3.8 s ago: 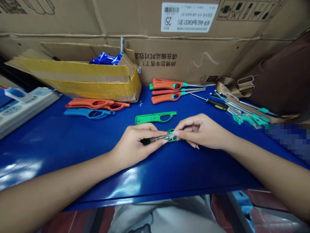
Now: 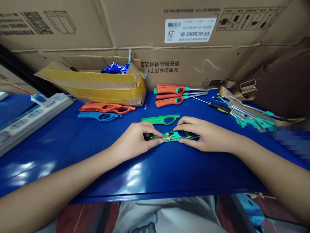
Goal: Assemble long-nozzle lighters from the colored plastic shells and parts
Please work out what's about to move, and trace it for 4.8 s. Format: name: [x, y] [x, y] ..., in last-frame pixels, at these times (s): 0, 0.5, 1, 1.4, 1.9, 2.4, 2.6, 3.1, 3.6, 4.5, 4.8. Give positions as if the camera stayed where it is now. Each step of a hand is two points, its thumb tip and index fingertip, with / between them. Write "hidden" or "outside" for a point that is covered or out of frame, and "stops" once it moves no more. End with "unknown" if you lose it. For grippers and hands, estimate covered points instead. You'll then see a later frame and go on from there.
left hand: [163, 140]/[165, 137] [161, 139]/[165, 138] [161, 139]/[165, 138] [160, 139]/[163, 138] [161, 139]/[163, 138] [163, 143]/[175, 139] stops
right hand: [181, 141]/[172, 133] [181, 142]/[172, 133] [182, 157]/[164, 140] [183, 141]/[168, 130] [182, 138]/[173, 133] [183, 138]/[174, 135] [183, 138]/[174, 135] [183, 138]/[173, 135] [185, 138]/[174, 133] [191, 136]/[188, 136] [190, 136]/[186, 136]

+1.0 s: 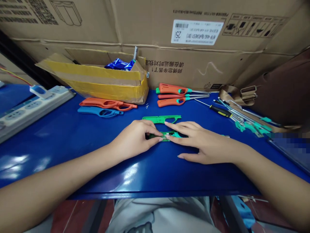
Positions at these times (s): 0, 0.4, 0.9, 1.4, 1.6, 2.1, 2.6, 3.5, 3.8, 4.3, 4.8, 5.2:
green lighter body with metal nozzle and inner parts: [166, 137] [171, 136] [170, 136] [174, 135] [174, 135] [173, 135] [174, 135] [175, 135] [175, 135] [175, 135] [170, 136] [170, 136]
left hand: [162, 138]/[166, 137] [161, 138]/[164, 138] [161, 138]/[164, 138] [164, 142]/[175, 140] [164, 141]/[175, 139] [165, 141]/[177, 138] [165, 140]/[176, 139] [165, 141]/[175, 139] [165, 141]/[174, 138] [166, 141]/[175, 136] [152, 125]/[151, 121] [151, 121]/[153, 120]
right hand: [181, 157]/[164, 140] [184, 142]/[170, 130] [183, 139]/[174, 133] [184, 138]/[175, 135] [184, 138]/[175, 135] [184, 138]/[174, 135] [185, 138]/[175, 133] [191, 136]/[189, 137] [191, 137]/[186, 136] [187, 130]/[183, 129] [187, 123]/[177, 121] [188, 122]/[185, 122]

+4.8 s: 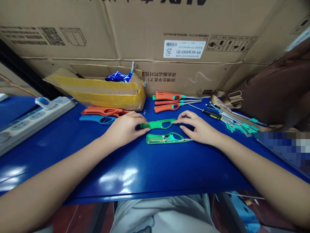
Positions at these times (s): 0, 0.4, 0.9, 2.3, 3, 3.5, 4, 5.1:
green plastic shell half: [158, 124] [162, 122] [166, 129] [166, 138] stops
left hand: [150, 129]/[149, 126] [148, 126]/[151, 125] [158, 125]/[158, 128] [157, 144]/[161, 136] [157, 144]/[161, 136] [157, 145]/[161, 137] [158, 146]/[161, 137] [156, 145]/[159, 139]
right hand: [181, 126]/[173, 125] [182, 126]/[180, 126] [178, 133]/[174, 121] [175, 143]/[174, 135] [176, 144]/[174, 135] [176, 143]/[175, 135] [175, 144]/[174, 136] [182, 143]/[175, 133]

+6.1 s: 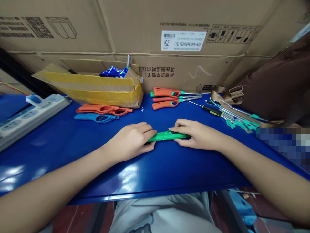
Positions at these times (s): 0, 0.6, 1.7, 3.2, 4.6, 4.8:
green lighter body with metal nozzle and inner parts: [165, 138] [165, 135] [166, 135] [164, 133] [162, 129] [161, 129]
green plastic shell half: [164, 135] [165, 132] [166, 132] [164, 130] [161, 127] [160, 127]
left hand: [154, 141]/[156, 136] [155, 137]/[157, 132] [160, 127]/[162, 128] [155, 135]/[160, 132] [155, 134]/[156, 133] [157, 133]/[153, 139]
right hand: [176, 140]/[167, 133] [178, 137]/[178, 134] [174, 143]/[170, 129] [179, 137]/[183, 132] [181, 131]/[182, 131] [181, 130]/[182, 130]

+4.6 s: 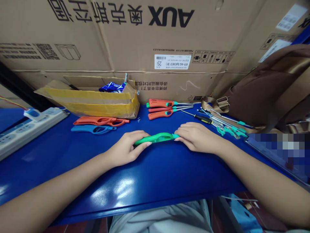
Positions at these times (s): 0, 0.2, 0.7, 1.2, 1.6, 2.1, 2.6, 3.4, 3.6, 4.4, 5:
green lighter body with metal nozzle and inner parts: [157, 138] [156, 138] [158, 141] [156, 140] [159, 136] [160, 137] [161, 138] [159, 140] [159, 141] [173, 146] [173, 145]
green plastic shell half: [157, 137] [156, 137] [157, 139] [156, 138] [159, 138] [160, 140] [161, 141] [158, 142] [159, 143] [173, 149] [173, 148]
black and yellow screwdriver: [199, 118] [199, 118] [199, 118] [199, 118] [199, 118] [199, 118] [196, 116] [162, 126] [157, 125] [179, 118] [176, 125]
small silver screw: hidden hidden hidden hidden hidden hidden hidden hidden [138, 122] [156, 130] [151, 144]
left hand: [151, 143]/[152, 142] [153, 142]/[149, 148] [151, 147]/[155, 145] [152, 144]/[149, 148] [152, 143]/[157, 135] [151, 145]/[153, 135] [150, 143]/[151, 136] [151, 145]/[154, 137] [150, 146]/[154, 139] [158, 155]/[164, 145] [158, 145]/[159, 144]
right hand: [176, 139]/[177, 139] [175, 138]/[177, 138] [176, 140]/[176, 142] [174, 141]/[175, 142] [176, 137]/[177, 138] [178, 135]/[178, 135] [192, 118]/[192, 115] [165, 128]/[163, 127] [159, 127]/[158, 126] [179, 108]/[182, 114] [178, 111]/[177, 122]

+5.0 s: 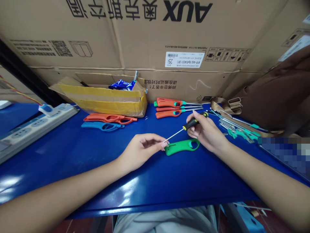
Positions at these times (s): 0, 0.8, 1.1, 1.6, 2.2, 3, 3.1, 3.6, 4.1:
black and yellow screwdriver: [189, 126] [187, 126] [188, 125] [193, 123] [194, 126] [193, 126] [193, 127] [196, 130] [200, 133]
small silver screw: [162, 144] [165, 146] [164, 145] [169, 145] [168, 148] [169, 148] [169, 148] [169, 150] [172, 153]
left hand: [169, 145]/[169, 145] [167, 149]/[166, 150] [166, 148]/[167, 142] [167, 148]/[168, 148] [169, 151]/[168, 150] [170, 151]/[169, 151] [169, 151]/[168, 151] [170, 152]/[168, 152] [171, 155]/[169, 155]
right hand: [192, 110]/[188, 122] [187, 119]/[187, 116] [190, 116]/[189, 115] [194, 114]/[193, 106] [197, 117]/[198, 106] [196, 119]/[197, 108] [196, 119]/[196, 108] [196, 128]/[202, 102] [192, 134]/[196, 108]

